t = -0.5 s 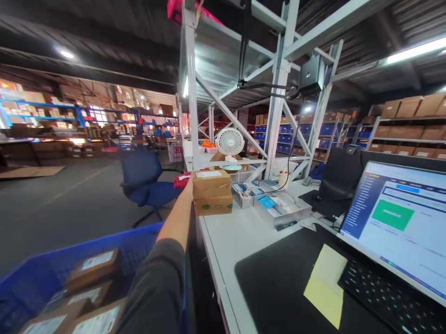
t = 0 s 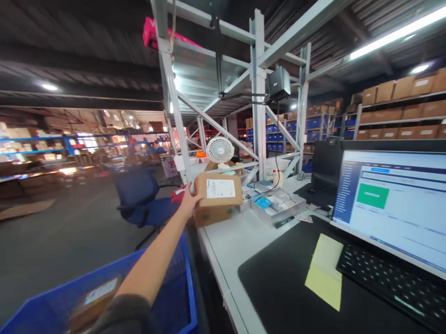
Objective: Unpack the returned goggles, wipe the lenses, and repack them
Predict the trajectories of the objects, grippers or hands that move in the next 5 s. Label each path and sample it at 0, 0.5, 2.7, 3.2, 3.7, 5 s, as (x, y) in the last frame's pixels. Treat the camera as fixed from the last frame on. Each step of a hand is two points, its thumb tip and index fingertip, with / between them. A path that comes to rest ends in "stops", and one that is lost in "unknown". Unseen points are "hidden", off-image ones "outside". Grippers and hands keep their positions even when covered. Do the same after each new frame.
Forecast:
brown cardboard shipping box: (219, 189) outside outside (320, 246) (296, 187) hidden
left hand: (204, 191)/(191, 183) (351, 329)/(403, 256) outside/(339, 280) (303, 227)/(310, 241) (292, 176)/(294, 178) unknown

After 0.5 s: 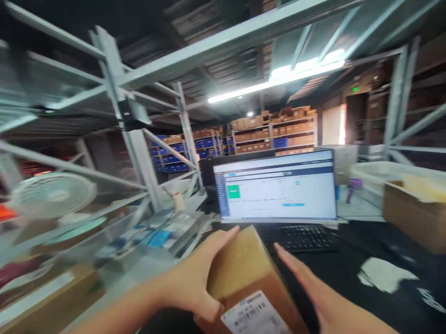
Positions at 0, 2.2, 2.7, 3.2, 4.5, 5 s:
brown cardboard shipping box: (249, 288) (254, 287) (207, 253) (172, 211) hidden hidden
gray barcode scanner: hidden (346, 293) (419, 312) outside stops
left hand: (211, 308)/(232, 229) (247, 321)/(222, 270) (190, 244)/(200, 253) (163, 203)/(171, 203) unknown
right hand: outside/(285, 252) (333, 325)/(348, 332) unknown

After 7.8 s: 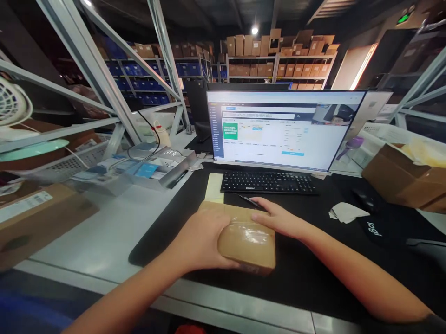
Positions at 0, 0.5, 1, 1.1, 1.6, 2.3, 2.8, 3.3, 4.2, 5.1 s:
brown cardboard shipping box: (240, 238) (230, 243) (237, 248) (233, 245) (233, 250) (233, 249) (231, 246) (226, 238) (213, 228) (206, 230)
slim black utility knife: (250, 201) (253, 199) (258, 200) (263, 195) (289, 227) (287, 223) (287, 206) (287, 207) (229, 262) (228, 257)
goggles package sleeve with goggles picture: hidden (235, 238) (235, 238) (235, 238) (235, 238) (235, 238) (235, 238) (229, 226) (197, 225) (193, 224)
left hand: (236, 266)/(224, 236) (214, 258)/(211, 259) (229, 246)/(230, 240) (236, 232)/(242, 210) (239, 217)/(241, 205) (241, 216)/(241, 206) (240, 215)/(238, 209) (223, 206)/(223, 192) (193, 214)/(186, 211) (177, 217)/(178, 200)
right hand: (250, 217)/(246, 202) (255, 212)/(250, 200) (257, 209)/(253, 199) (268, 203)/(261, 198) (298, 231)/(285, 225) (298, 222)/(286, 217) (303, 206)/(291, 201) (304, 212)/(290, 203) (244, 262)/(237, 248) (245, 262)/(243, 251)

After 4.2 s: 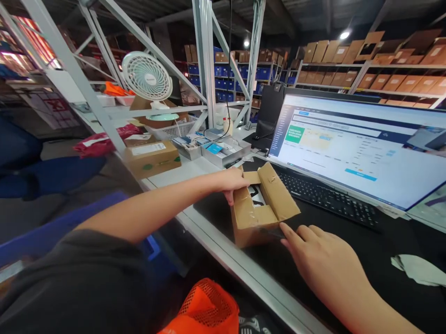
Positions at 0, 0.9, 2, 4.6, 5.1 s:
brown cardboard shipping box: (261, 206) (256, 204) (257, 204) (281, 227) (300, 200)
left hand: (251, 188)/(244, 185) (242, 184)/(241, 174) (237, 185)/(231, 177) (317, 180)/(300, 167) (288, 203)/(276, 172)
right hand: (288, 240)/(283, 228) (287, 241)/(286, 234) (290, 232)/(285, 225) (292, 255)/(308, 212) unknown

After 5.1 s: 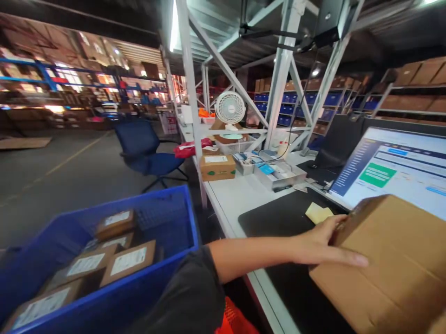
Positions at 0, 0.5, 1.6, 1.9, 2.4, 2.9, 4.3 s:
brown cardboard shipping box: (387, 269) (376, 294) (271, 194) (253, 189) (237, 190) (237, 180) (262, 187)
goggles package sleeve with goggles picture: hidden hidden (360, 276) (367, 278) (388, 292) (346, 269) (431, 316)
left hand: (367, 267)/(347, 217) (384, 303)/(437, 264) (259, 190)/(265, 204) (234, 188)/(240, 193) (242, 218)/(219, 200) (244, 205)/(219, 185) (377, 306)/(383, 241)

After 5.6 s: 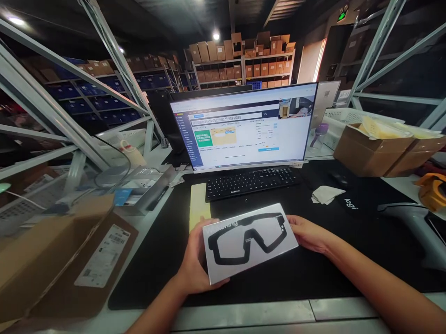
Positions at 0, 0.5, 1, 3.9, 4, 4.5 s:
goggles package sleeve with goggles picture: (250, 242) (254, 244) (252, 223) (216, 228) (213, 227) (194, 204)
silver inner box tray: hidden hidden (294, 206) (280, 263) (278, 265) (270, 264)
left hand: (229, 276)/(210, 223) (235, 273)/(218, 233) (233, 253)/(218, 217) (206, 245)/(185, 221) (205, 245)/(184, 221) (191, 228)/(173, 213)
right hand: (280, 224)/(272, 225) (281, 218)/(285, 220) (299, 208)/(305, 208) (335, 306)/(313, 299) (337, 311)/(315, 308) (295, 220)/(259, 221)

